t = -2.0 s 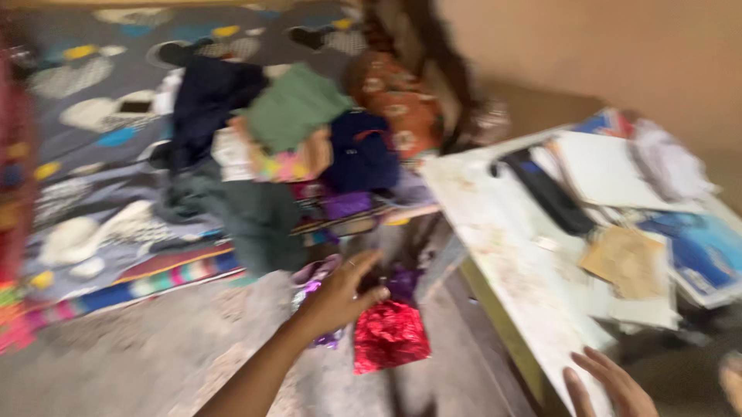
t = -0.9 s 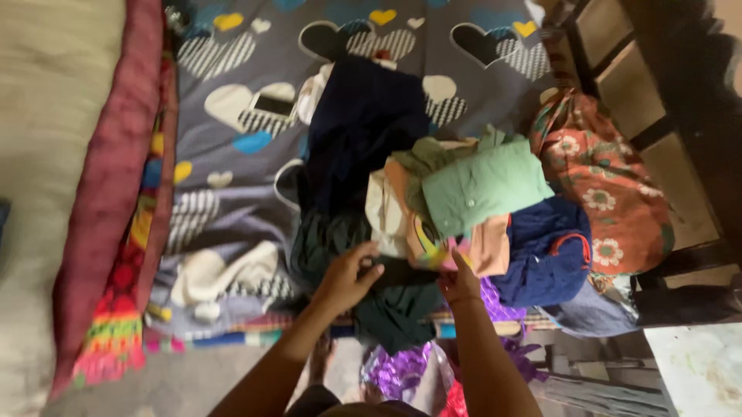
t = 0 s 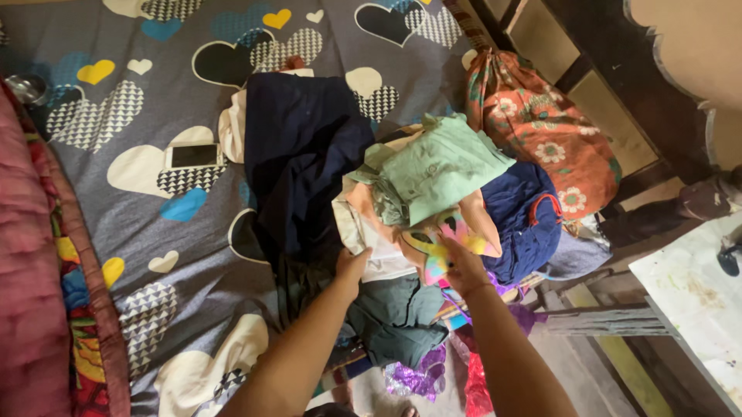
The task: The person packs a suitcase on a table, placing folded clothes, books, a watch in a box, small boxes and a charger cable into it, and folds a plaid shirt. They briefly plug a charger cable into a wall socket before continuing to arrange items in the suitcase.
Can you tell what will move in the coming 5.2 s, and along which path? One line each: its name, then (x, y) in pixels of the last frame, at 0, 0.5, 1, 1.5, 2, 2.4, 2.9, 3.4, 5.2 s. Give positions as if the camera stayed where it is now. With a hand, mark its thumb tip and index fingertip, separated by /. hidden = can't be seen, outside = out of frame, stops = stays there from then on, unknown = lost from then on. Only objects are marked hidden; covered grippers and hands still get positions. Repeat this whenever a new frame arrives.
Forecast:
folded white shirt: (365, 237) (365, 231) (367, 227) (375, 227) (385, 253) (414, 214) (599, 261) outside hidden
peach top with rainbow bunny: (446, 237) (432, 209) (427, 191) (440, 217) (424, 207) (402, 149) (341, 148) (376, 326) hidden
folded light green shirt: (441, 168) (441, 168) (441, 168) (434, 156) (416, 154) (393, 121) hidden hidden hidden
white drawstring garment: (391, 257) (391, 248) (401, 234) (399, 239) (369, 236) (368, 213) (368, 168) (418, 357) hidden
left hand: (372, 248)/(366, 245) (361, 225)/(374, 230) (377, 237)/(377, 233) (377, 227)/(381, 219) (377, 239)/(320, 200) (368, 183)/(364, 154) (452, 165)/(423, 103) outside unknown
right hand: (443, 235)/(439, 231) (437, 202)/(433, 205) (431, 198)/(434, 189) (457, 229)/(459, 224) (445, 195)/(448, 194) (453, 162)/(456, 153) outside outside unknown

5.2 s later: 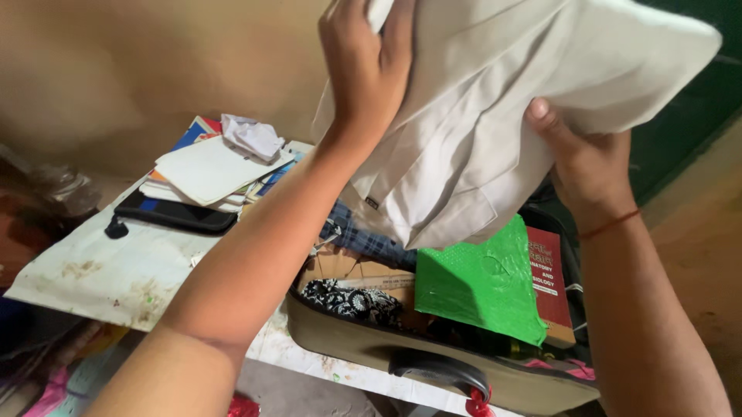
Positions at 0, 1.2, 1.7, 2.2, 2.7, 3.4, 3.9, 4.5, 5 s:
folded white shirt: (475, 110) (390, 251) (385, 252) (379, 248) (377, 256) (373, 264) (380, 257) stops
left hand: outside (374, 290)/(380, 213) (380, 284)/(376, 214) (380, 236)/(376, 211) (388, 278)/(389, 221) (349, 308)/(375, 258) (408, 219)/(394, 186) (400, 217)/(392, 190) (400, 217)/(391, 190)
right hand: (532, 114)/(547, 73) (406, 335)/(406, 256) (407, 326)/(407, 245) (419, 343)/(370, 289) (413, 342)/(366, 306) (377, 294)/(388, 224) (449, 239)/(471, 215) (448, 234)/(466, 214) (447, 228)/(465, 212)

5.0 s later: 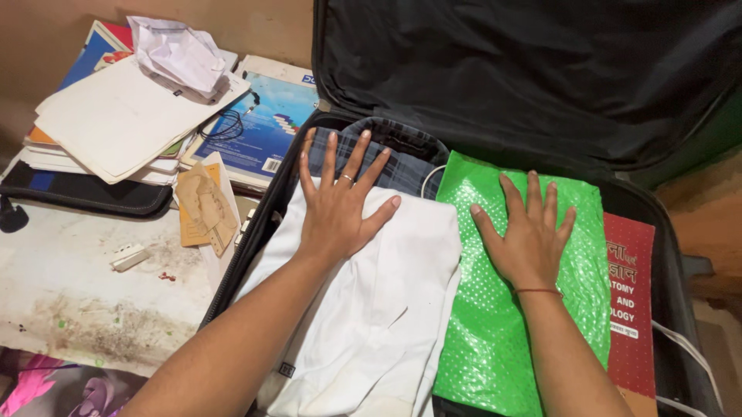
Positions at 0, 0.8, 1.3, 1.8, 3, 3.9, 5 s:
left hand: (397, 203)/(386, 153) (394, 201)/(382, 152) (392, 203)/(373, 156) (362, 251)/(342, 206) outside outside outside
right hand: (473, 211)/(505, 179) (475, 210)/(507, 180) (473, 225)/(508, 187) (474, 269)/(507, 220) outside outside unknown

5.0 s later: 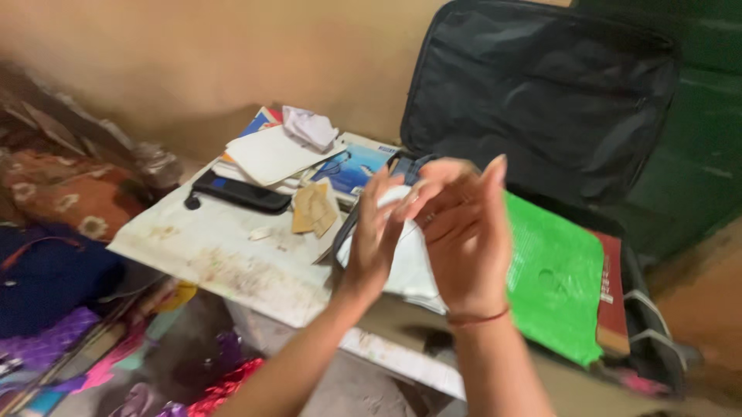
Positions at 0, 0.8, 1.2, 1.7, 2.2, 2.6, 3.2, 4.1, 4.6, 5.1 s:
folded white shirt: (403, 249) (403, 249) (403, 249) (410, 250) (420, 246) (445, 221) (457, 202) (452, 205) (463, 213) (333, 209)
left hand: (400, 214)/(383, 173) (424, 170)/(425, 156) (429, 178)/(429, 174) (434, 183)/(424, 181) (436, 185)/(421, 177) (428, 169)/(427, 175) (438, 160)/(435, 160) (428, 193)/(426, 178) (434, 199)/(437, 187) (259, 201)/(287, 185)
right hand: (503, 170)/(428, 178) (494, 172)/(500, 173) (501, 187)/(506, 189) (501, 184)/(506, 183) (465, 198)/(467, 194) (506, 168)/(508, 166) (506, 175)/(499, 175) (476, 201)/(475, 201) (485, 209)/(484, 207) (383, 202)/(375, 205)

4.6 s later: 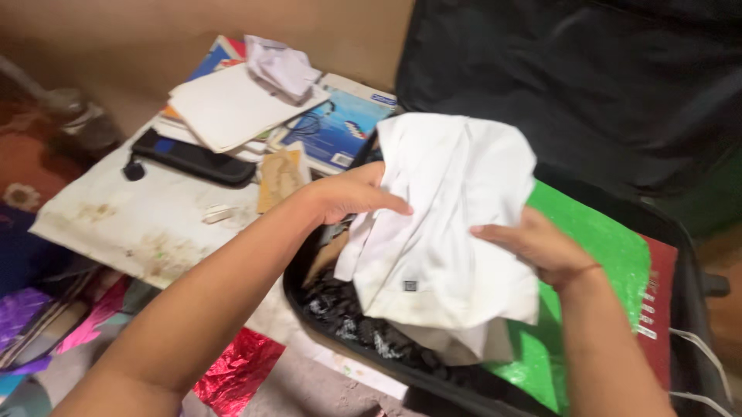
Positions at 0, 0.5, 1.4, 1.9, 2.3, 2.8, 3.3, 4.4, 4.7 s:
folded white shirt: (446, 226) (169, 286) outside outside outside outside outside stops
left hand: (407, 211)/(415, 186) (102, 273)/(169, 225) outside outside (40, 191)/outside (43, 197)/(15, 189) (38, 206)/(21, 201) (163, 57)/(187, 40) (375, 89)/(382, 49)
right hand: (474, 229)/(476, 215) (317, 249)/(317, 233) outside/(15, 181) outside (25, 171)/(8, 139) (46, 189)/(49, 166) (51, 186)/(55, 162) (173, 85)/(178, 77) (392, 108)/(398, 97)

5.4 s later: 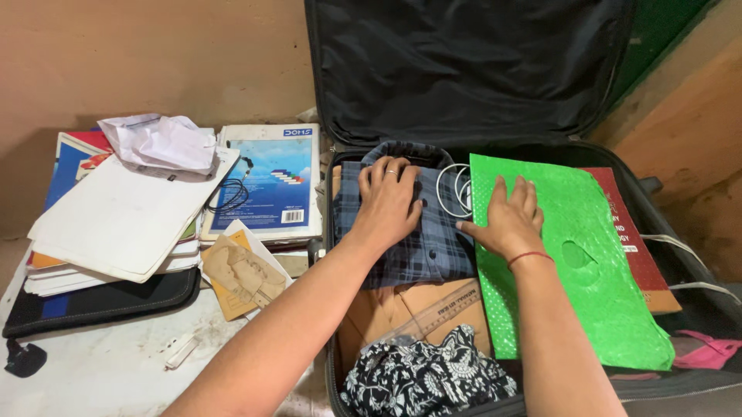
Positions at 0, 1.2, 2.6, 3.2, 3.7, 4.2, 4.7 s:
green plastic bag: (559, 261) (473, 177) (86, 238) (156, 223) (164, 219) (128, 219) (133, 218)
crumpled white paper: (159, 142) (159, 142) (159, 142) (140, 79) (95, 86) (42, 162) (94, 193)
left hand: (418, 203)/(416, 168) (422, 189)/(421, 159) (36, 234)/(23, 222) (104, 205)/(96, 198) (101, 197)/(107, 194) (64, 199)/(54, 192) (43, 172)/(75, 185)
right hand: (460, 229)/(504, 177) (499, 168)/(531, 158) (199, 197)/(193, 188) (206, 97)/(215, 99) (171, 110)/(175, 107) (121, 166)/(120, 161) (144, 187)/(158, 169)

